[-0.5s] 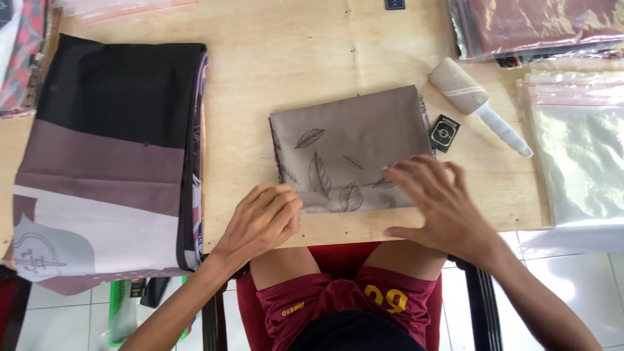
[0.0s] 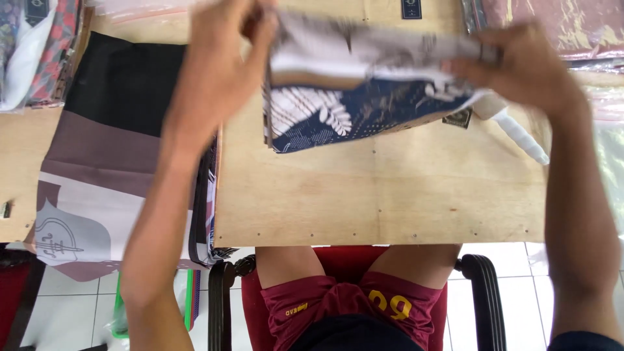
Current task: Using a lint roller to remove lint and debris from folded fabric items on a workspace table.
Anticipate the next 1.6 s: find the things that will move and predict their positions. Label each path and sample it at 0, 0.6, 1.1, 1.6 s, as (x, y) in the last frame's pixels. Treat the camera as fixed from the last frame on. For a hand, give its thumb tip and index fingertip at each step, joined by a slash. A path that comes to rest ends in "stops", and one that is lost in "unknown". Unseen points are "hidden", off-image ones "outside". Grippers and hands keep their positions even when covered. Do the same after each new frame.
folded taupe leaf-print fabric bundle with tag: (366, 78) (326, 36) (328, 66) (331, 69)
left hand: (272, 18)/(273, 23) (247, 49)/(255, 33) (299, 108)/(292, 84) (330, 73)/(314, 41)
right hand: (441, 73)/(463, 66) (385, 58)/(389, 65) (355, 98)/(358, 72) (338, 73)/(343, 42)

